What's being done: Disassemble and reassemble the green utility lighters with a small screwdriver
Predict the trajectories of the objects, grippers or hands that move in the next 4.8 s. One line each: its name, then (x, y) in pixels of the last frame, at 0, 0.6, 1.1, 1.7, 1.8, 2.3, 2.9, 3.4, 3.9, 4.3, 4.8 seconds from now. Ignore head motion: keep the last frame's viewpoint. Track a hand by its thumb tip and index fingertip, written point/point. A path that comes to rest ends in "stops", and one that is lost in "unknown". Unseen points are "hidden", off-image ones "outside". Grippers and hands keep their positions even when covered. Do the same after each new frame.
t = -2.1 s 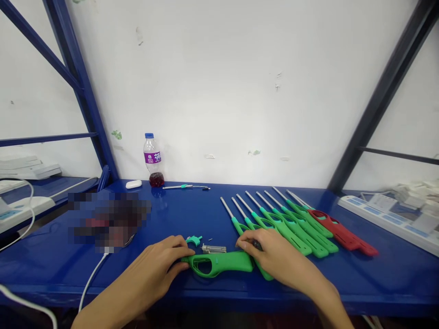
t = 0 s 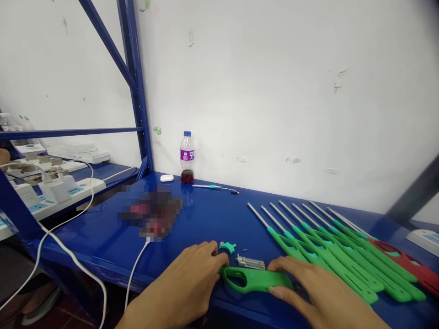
green lighter casing cover: (256, 280) (255, 279) (268, 186) (261, 191) stops
green lighter casing base: (255, 285) (255, 285) (268, 189) (261, 194) stops
small screwdriver: hidden hidden hidden (288, 202) (297, 227) (391, 300) (321, 258) (335, 257) (344, 254) (319, 260) (306, 253)
green utility lighter: (292, 249) (292, 249) (292, 249) (292, 249) (292, 249) (323, 252) (262, 269) (262, 270) (261, 272) (260, 267) (269, 279)
clear fuel tank: (251, 262) (251, 262) (251, 262) (251, 262) (251, 262) (245, 238) stops
left hand: (211, 274)/(226, 275) (209, 262)/(228, 262) (219, 240)/(229, 237) (228, 248)/(237, 241) (232, 254)/(243, 245) (238, 235)/(245, 230) (222, 260)/(239, 249) (221, 262)/(237, 251) (219, 263)/(237, 252) (220, 264)/(236, 251) (228, 277)/(247, 261)
right hand: (275, 284)/(266, 274) (273, 295)/(265, 280) (281, 187)/(284, 191) (277, 206)/(284, 207) (281, 226)/(290, 229) (294, 253)/(295, 241) (319, 252)/(306, 280) (338, 223)/(334, 273) (341, 221)/(344, 270) (321, 225)/(315, 268) (303, 224)/(294, 240)

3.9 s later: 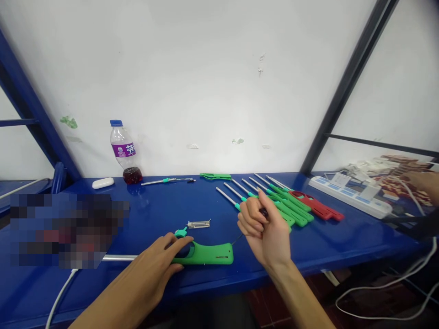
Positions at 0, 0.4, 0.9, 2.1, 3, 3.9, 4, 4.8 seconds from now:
small screwdriver: (261, 213) (246, 224) (240, 221) (244, 219) hidden (245, 222) (245, 221) (233, 214)
left hand: (175, 257)/(193, 239) (176, 257)/(192, 239) (183, 267)/(202, 244) (194, 278)/(196, 255) (191, 274)/(200, 250) (192, 273)/(199, 252) (192, 273)/(199, 253) (179, 259)/(190, 241)
right hand: (257, 188)/(264, 225) (245, 195)/(245, 231) (236, 198)/(233, 213) (248, 204)/(244, 204) unknown

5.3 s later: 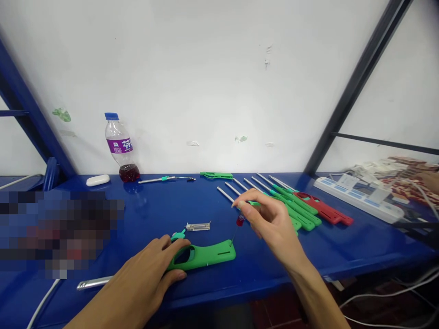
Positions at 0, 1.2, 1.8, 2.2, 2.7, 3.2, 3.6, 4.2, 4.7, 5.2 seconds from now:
small screwdriver: (240, 219) (241, 220) (239, 213) (238, 212) (250, 227) (243, 233) (243, 229) (249, 236) (247, 233) (245, 232)
right hand: (239, 202)/(234, 208) (238, 203)/(233, 206) (230, 209)/(230, 205) (234, 214)/(228, 210) (233, 237)/(231, 232) (230, 243)/(231, 243) (230, 237)/(231, 242) (236, 246)/(237, 247) (234, 242)/(235, 246) (232, 239)/(233, 244)

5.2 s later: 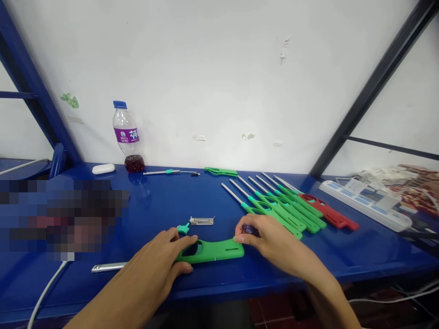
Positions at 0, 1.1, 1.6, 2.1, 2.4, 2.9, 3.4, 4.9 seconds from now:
small screwdriver: (250, 229) (255, 235) (273, 228) (278, 220) (271, 235) (234, 262) (230, 249) hidden
green utility lighter: (210, 250) (215, 242) (226, 242) (240, 235) (230, 250) (219, 266) (213, 254) (227, 261)
left hand: (185, 258)/(196, 239) (194, 240)/(204, 236) (196, 246)/(202, 249) (200, 252)/(192, 272) (187, 250)/(195, 249) (181, 256)/(192, 262) (180, 257)/(186, 257) (198, 253)/(207, 255)
right hand: (236, 235)/(237, 240) (230, 236)/(233, 246) (243, 238)/(257, 246) (244, 238)/(255, 230) (241, 261)/(241, 243) (206, 302)/(208, 257) (207, 274)/(207, 249) (235, 234)/(236, 227)

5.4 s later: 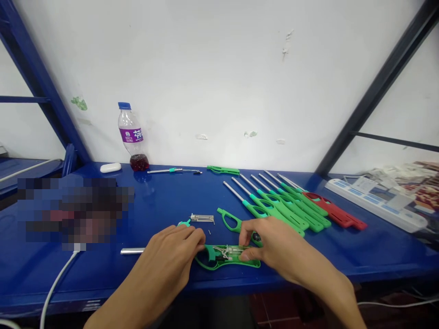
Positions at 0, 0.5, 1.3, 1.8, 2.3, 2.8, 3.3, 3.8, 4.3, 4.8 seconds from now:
small screwdriver: (256, 238) (256, 239) (257, 241) (260, 239) (259, 233) (250, 229) (243, 225) (251, 245) (251, 247) (247, 242)
clear fuel tank: (235, 250) (234, 250) (234, 241) (234, 239) (233, 231) (221, 225) (221, 228) (224, 231) stops
teal lighter trigger: (211, 252) hidden hidden hidden (195, 232) (185, 230) (189, 232) stops
metal nozzle tube with wires: (134, 250) (136, 253) (148, 254) (147, 254) (145, 256) (145, 256) (145, 256) (183, 252) (189, 250) (192, 171)
left hand: (198, 241)/(198, 255) (204, 239)/(216, 234) (205, 238)/(221, 245) (198, 234)/(220, 238) (214, 241)/(219, 234) (198, 223)/(201, 230) (173, 218)/(175, 222) (175, 255)/(189, 255) (180, 245)/(188, 255) (194, 174)/(192, 169)
right hand: (242, 257)/(244, 250) (238, 253)/(236, 250) (238, 244)/(223, 242) (244, 235)/(224, 236) (236, 230)/(224, 232) (224, 225)/(214, 224) (224, 226)/(223, 221) (237, 268)/(233, 251) (237, 271)/(234, 254) (239, 274)/(232, 251)

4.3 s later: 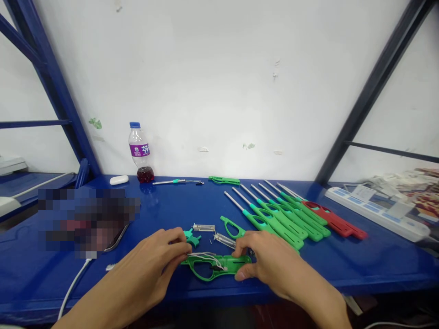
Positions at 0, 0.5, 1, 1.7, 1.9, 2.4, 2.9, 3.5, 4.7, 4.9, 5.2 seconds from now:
small screwdriver: (251, 255) (247, 250) (249, 249) (242, 192) (249, 209) (261, 210) (325, 270) hidden (328, 240) (323, 243) (327, 246)
green utility lighter: (221, 265) (220, 265) (230, 261) (222, 191) (215, 194) (226, 199) (228, 199) (225, 202) (225, 189) stops
green lighter casing cover: (239, 232) (239, 232) (239, 232) (239, 232) (239, 232) (239, 232) (249, 234) (226, 199) (225, 186) stops
metal nozzle tube with wires: (192, 256) (195, 182) (194, 186) (169, 182) (169, 182) (169, 182) (169, 182) (163, 182) (157, 183) stops
left hand: (184, 252)/(191, 263) (196, 184)/(194, 179) (195, 188)/(193, 182) (211, 179)/(212, 178) (208, 181)/(208, 181) (213, 193)/(210, 192) (215, 193)/(212, 191) (202, 180)/(199, 177) (200, 179)/(196, 175) (201, 182)/(198, 176) (205, 182)/(201, 174)
right hand: (239, 279)/(235, 262) (240, 282)/(233, 259) (240, 280)/(241, 257) (229, 190)/(231, 195) (240, 205)/(239, 211) (251, 206)/(253, 214) (259, 242)/(259, 235) (236, 203)/(237, 198) (267, 212)/(276, 215) (263, 217)/(273, 217) (270, 216)/(278, 224)

